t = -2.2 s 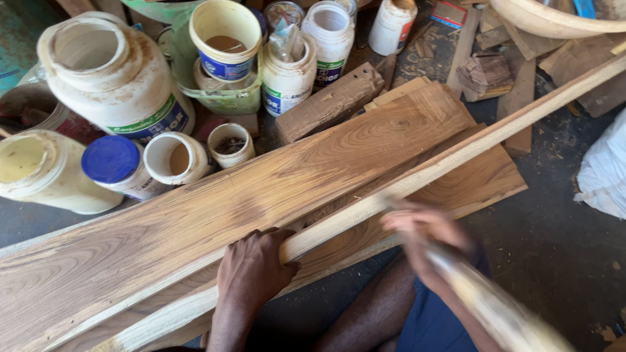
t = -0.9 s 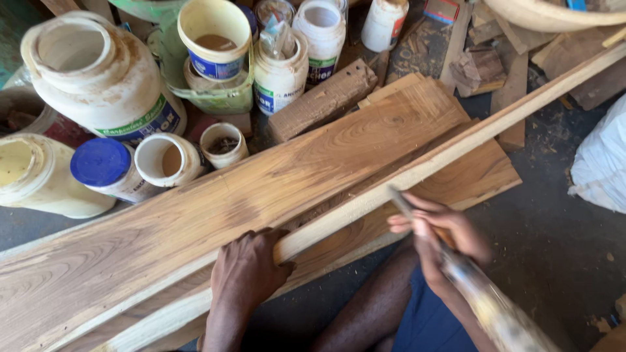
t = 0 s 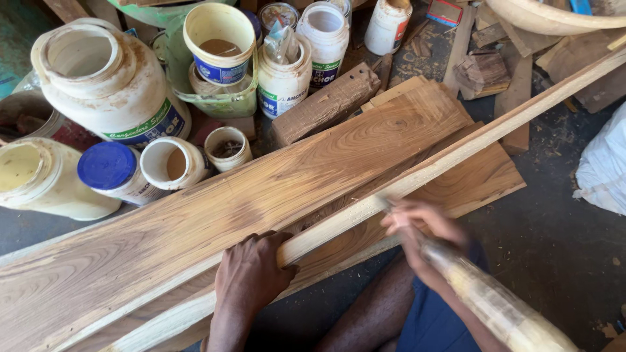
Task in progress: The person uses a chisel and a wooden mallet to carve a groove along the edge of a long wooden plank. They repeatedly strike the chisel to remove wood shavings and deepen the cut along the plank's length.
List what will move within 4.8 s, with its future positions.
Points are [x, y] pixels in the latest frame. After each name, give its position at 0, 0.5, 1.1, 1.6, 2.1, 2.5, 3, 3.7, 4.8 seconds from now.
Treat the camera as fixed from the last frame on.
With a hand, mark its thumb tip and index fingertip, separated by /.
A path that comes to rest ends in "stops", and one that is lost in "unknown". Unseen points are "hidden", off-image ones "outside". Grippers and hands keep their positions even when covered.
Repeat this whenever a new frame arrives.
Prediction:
chisel with wooden handle: [447, 262] [455, 247] [453, 250] [452, 255] [483, 275] [491, 290] [457, 264] [445, 257] [452, 273]
right hand: [396, 224]/[395, 217] [398, 205]/[396, 204] [410, 206]/[406, 201] [401, 213]/[400, 206] [449, 217]/[451, 203] [454, 225]/[448, 197] [408, 223]/[408, 217] [402, 212]/[399, 206] [408, 243]/[402, 217]

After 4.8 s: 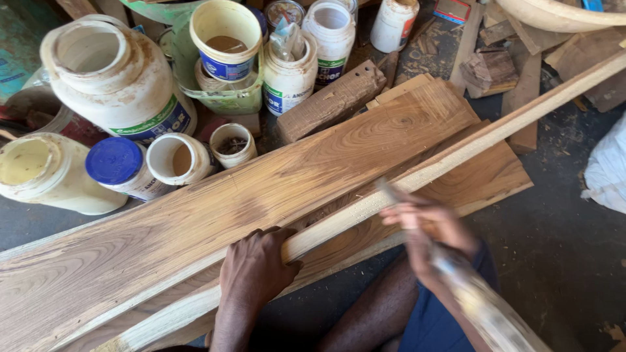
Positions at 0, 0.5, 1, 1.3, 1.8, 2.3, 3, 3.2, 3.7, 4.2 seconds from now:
chisel with wooden handle: [452, 268] [471, 236] [457, 237] [449, 240] [460, 246] [484, 266] [471, 264] [450, 265] [466, 247] [474, 254]
right hand: [408, 239]/[402, 214] [417, 189]/[422, 184] [406, 201]/[411, 200] [405, 209]/[410, 201] [410, 205]/[415, 202] [455, 210]/[433, 207] [426, 222]/[433, 212] [400, 233]/[406, 219] [415, 212]/[423, 207] [427, 216]/[440, 196]

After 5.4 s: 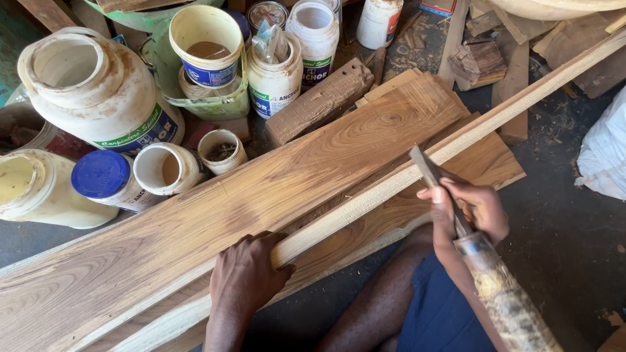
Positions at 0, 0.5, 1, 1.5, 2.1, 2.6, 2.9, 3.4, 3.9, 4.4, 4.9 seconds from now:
chisel with wooden handle: [476, 251] [446, 245] [456, 242] [483, 268] [452, 253] [463, 255] [459, 301] [407, 338] [428, 315] [420, 326] [412, 322]
left hand: [293, 273]/[279, 241] [293, 273]/[279, 239] [291, 270]/[277, 236] [291, 270]/[277, 239] [290, 269]/[276, 236] [293, 271]/[282, 235] [289, 286]/[289, 228] [265, 284]/[269, 256] [269, 288]/[275, 261] [272, 285]/[273, 257] [268, 289]/[272, 265]
right hand: [438, 198]/[448, 190] [398, 206]/[404, 202] [407, 202]/[413, 194] [450, 202]/[437, 189] [403, 214]/[409, 207] [419, 213]/[424, 205] [399, 247]/[403, 245] [360, 278]/[365, 279] [371, 248]/[360, 248] [379, 265]/[381, 259] [384, 277]/[376, 266]

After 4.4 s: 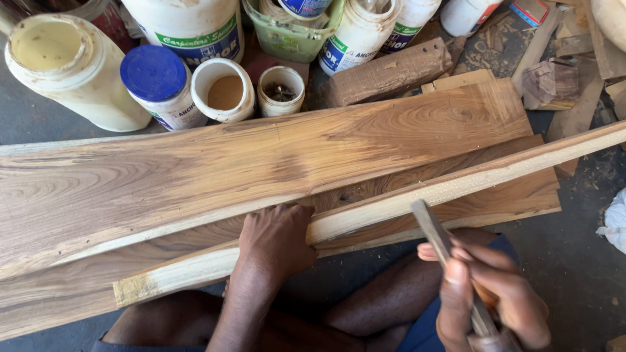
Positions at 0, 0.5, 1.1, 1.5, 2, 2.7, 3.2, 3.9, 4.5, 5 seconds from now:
chisel with wooden handle: [490, 339] [477, 331] [446, 286] [449, 285] [481, 324] [467, 312] [493, 335] [492, 318] [451, 290] [467, 293]
right hand: [452, 265]/[452, 259] [451, 278]/[440, 263] [404, 249]/[404, 238] [402, 233]/[404, 226] [448, 252]/[456, 244] [411, 235]/[408, 228] [462, 269]/[468, 265] [454, 261]/[458, 249] [402, 237]/[408, 231] [423, 239]/[436, 219]

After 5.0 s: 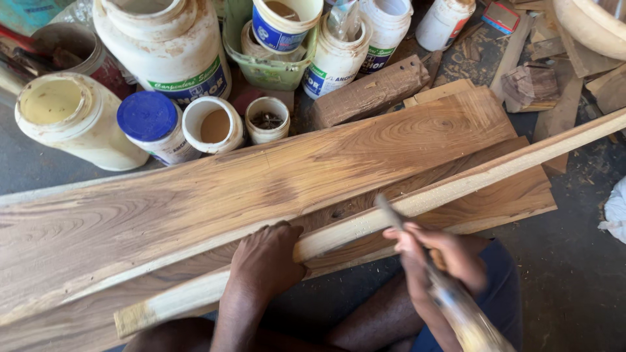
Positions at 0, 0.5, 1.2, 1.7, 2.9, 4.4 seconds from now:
chisel with wooden handle: [448, 293] [474, 315] [463, 313] [466, 323] [460, 314] [470, 313]
right hand: [404, 245]/[415, 225] [439, 243]/[450, 238] [429, 237]/[410, 246] [421, 249]/[403, 243] [417, 242]/[402, 250] [445, 231]/[422, 229]

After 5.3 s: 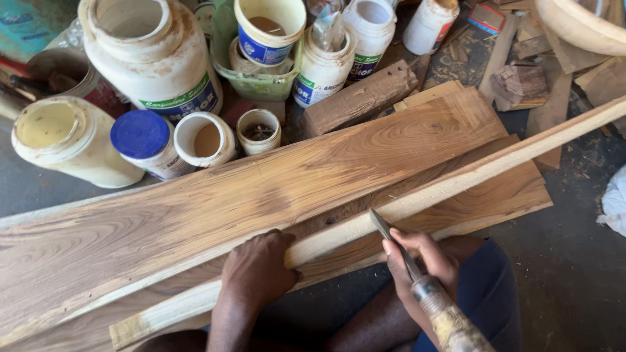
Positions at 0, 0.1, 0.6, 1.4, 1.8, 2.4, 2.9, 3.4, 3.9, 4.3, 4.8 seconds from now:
chisel with wooden handle: [431, 294] [437, 291] [456, 312] [470, 317] [476, 328] [439, 298] [451, 296] [471, 313] [440, 284] [441, 292] [462, 295]
right hand: [401, 243]/[408, 230] [397, 242]/[404, 229] [415, 259]/[428, 245] [425, 258]/[432, 242] [438, 261]/[440, 241] [397, 244]/[400, 236] [405, 241]/[411, 234] [437, 253]/[451, 238] [394, 239]/[397, 227] [396, 251]/[402, 236] [417, 249]/[421, 235]

